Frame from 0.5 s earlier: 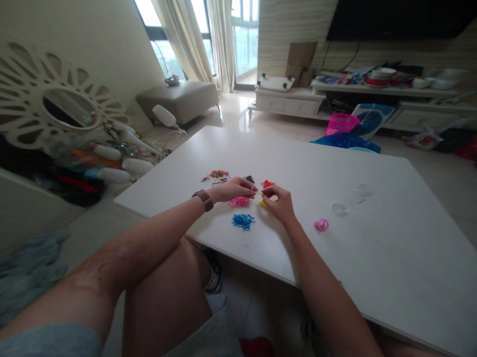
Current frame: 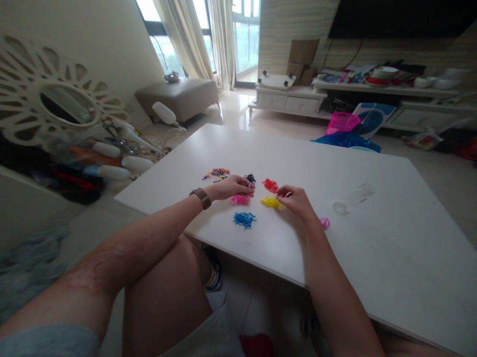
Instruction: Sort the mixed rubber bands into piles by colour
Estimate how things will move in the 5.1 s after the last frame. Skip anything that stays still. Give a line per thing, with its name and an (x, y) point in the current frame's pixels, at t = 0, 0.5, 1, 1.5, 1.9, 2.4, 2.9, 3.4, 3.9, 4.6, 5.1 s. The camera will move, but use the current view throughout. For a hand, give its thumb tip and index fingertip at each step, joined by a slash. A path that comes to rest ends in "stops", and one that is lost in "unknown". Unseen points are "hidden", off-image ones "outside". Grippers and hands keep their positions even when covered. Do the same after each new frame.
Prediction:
small bunch of mixed rubber bands: (251, 189) (255, 195) (256, 196) (253, 195) (248, 194) (242, 192) (250, 197) (251, 198) hidden hidden hidden
blue rubber band: hidden hidden hidden hidden hidden hidden hidden (254, 199) (264, 190) stops
left hand: (255, 192)/(254, 191) (260, 196)/(259, 195) (260, 195)/(258, 194) (260, 194)/(259, 194) (239, 193)/(238, 192) (247, 186)/(250, 190) (250, 201)/(260, 194) (251, 202)/(261, 195) (242, 188)/(245, 184) (248, 191)/(252, 187) (261, 191)/(261, 189)
right hand: (278, 197)/(276, 196) (262, 197)/(264, 196) (263, 193)/(263, 197) (261, 193)/(263, 196) (261, 192)/(262, 189) (259, 194)/(259, 194) (252, 201)/(249, 198) (255, 201)/(254, 202) (266, 191)/(266, 193) (263, 191)/(263, 193) (261, 189)/(263, 192)

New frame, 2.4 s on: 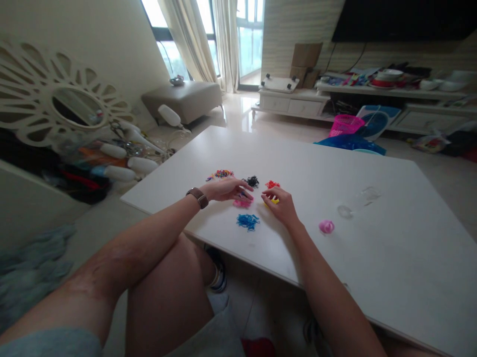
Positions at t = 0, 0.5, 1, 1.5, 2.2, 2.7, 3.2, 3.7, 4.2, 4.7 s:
small bunch of mixed rubber bands: (245, 194) (253, 199) (254, 200) hidden hidden hidden hidden hidden hidden hidden
blue rubber band: hidden hidden (257, 201) (267, 193) (265, 192) (265, 191) (272, 193) (257, 207) (253, 217) hidden
left hand: (251, 188)/(254, 192) (254, 203)/(264, 196) (255, 204)/(264, 197) (246, 189)/(248, 186) (251, 193)/(255, 189) (265, 193)/(264, 191) (251, 182)/(250, 179) (239, 175)/(240, 172) (215, 172)/(213, 170) (229, 183)/(232, 180)
right hand: (262, 196)/(262, 196) (256, 203)/(252, 200) (258, 203)/(257, 204) (269, 193)/(269, 195) (266, 193)/(266, 195) (265, 191)/(266, 194) (272, 189)/(273, 192) (259, 204)/(258, 206) (253, 216)/(253, 218) (255, 212)/(256, 212)

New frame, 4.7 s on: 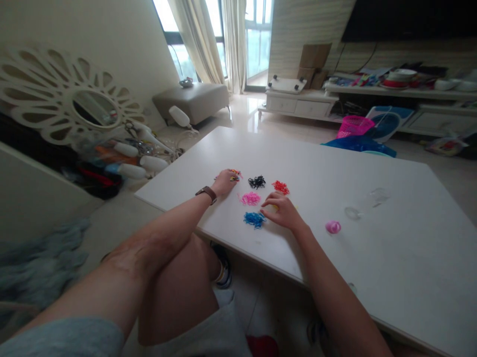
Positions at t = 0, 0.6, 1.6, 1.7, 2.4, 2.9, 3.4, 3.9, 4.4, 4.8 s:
small bunch of mixed rubber bands: hidden (233, 176) (220, 172) (220, 173) (228, 181) (253, 188) (264, 194) (251, 182) (248, 178) (265, 189)
left hand: (236, 182)/(239, 179) (235, 180)/(234, 181) (224, 168)/(224, 167) (225, 168)/(223, 169) (233, 185)/(230, 185) (259, 186)/(254, 184) (270, 196)/(267, 196) (259, 181)/(258, 181) (253, 173)/(255, 174) (264, 190)/(274, 187)
right hand: (261, 210)/(262, 210) (263, 209)/(264, 211) (263, 208)/(264, 211) (263, 208)/(264, 211) (263, 208)/(264, 211) (267, 201)/(268, 206) (270, 196)/(268, 196) (273, 193)/(274, 187) (275, 194)/(274, 192) (274, 193)/(271, 190)

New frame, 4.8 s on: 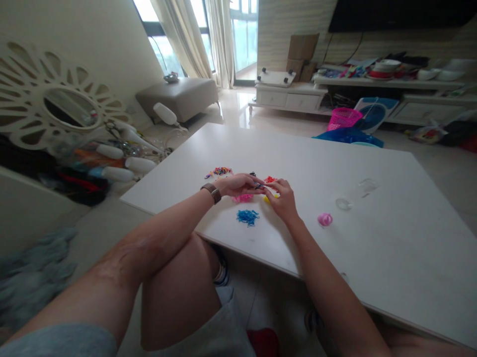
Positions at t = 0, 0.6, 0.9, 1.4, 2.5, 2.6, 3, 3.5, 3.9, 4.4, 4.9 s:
small bunch of mixed rubber bands: (257, 185) (259, 189) (248, 184) (254, 188) (258, 192) (257, 192) (257, 196) hidden hidden hidden hidden
blue rubber band: hidden (262, 190) (253, 205) hidden hidden hidden hidden hidden hidden hidden hidden
left hand: (256, 187)/(266, 183) (257, 193)/(266, 189) (249, 186)/(255, 182) (252, 189)/(261, 184) (262, 193)/(268, 190) (262, 193)/(267, 190) (258, 198)/(262, 194) (256, 214)/(257, 210) (251, 215)/(255, 212) (251, 214)/(257, 212) (253, 217)/(261, 211)
right hand: (266, 189)/(263, 187) (265, 190)/(262, 191) (257, 202)/(256, 203) (258, 196)/(259, 199) (261, 193)/(261, 195) (263, 191)/(263, 193) (273, 184)/(274, 186) (280, 195)/(278, 195) stops

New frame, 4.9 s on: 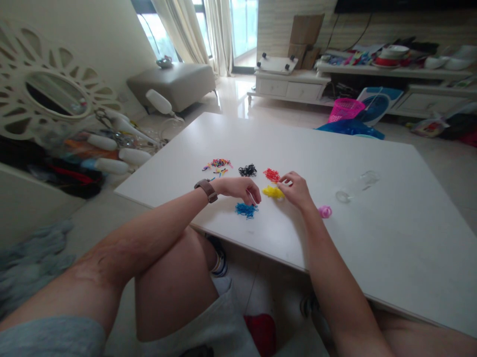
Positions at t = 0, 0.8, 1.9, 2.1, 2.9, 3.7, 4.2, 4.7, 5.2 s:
small bunch of mixed rubber bands: hidden hidden hidden hidden (216, 163) (216, 163) (210, 162) (203, 162) (204, 161)
left hand: (251, 210)/(260, 204) (251, 208)/(262, 202) (244, 169)/(239, 164) (243, 165)/(240, 162) (211, 155)/(211, 152) (217, 167)/(217, 164) (215, 159)/(211, 158) (204, 159)/(204, 155) (204, 156)/(205, 154)

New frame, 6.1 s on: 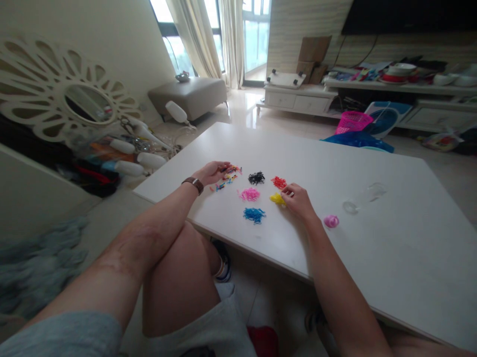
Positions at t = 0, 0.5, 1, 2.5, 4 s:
small bunch of mixed rubber bands: (225, 171) (257, 184) (268, 193) (267, 192) (270, 189)
left hand: (226, 168)/(231, 162) (255, 186)/(262, 184) (267, 194)/(274, 192) (265, 193)/(276, 191) (271, 187)/(271, 186)
right hand: (283, 193)/(282, 196) (273, 191)/(272, 191) (273, 192)/(273, 193) (277, 190)/(276, 191) (274, 189)/(272, 190)

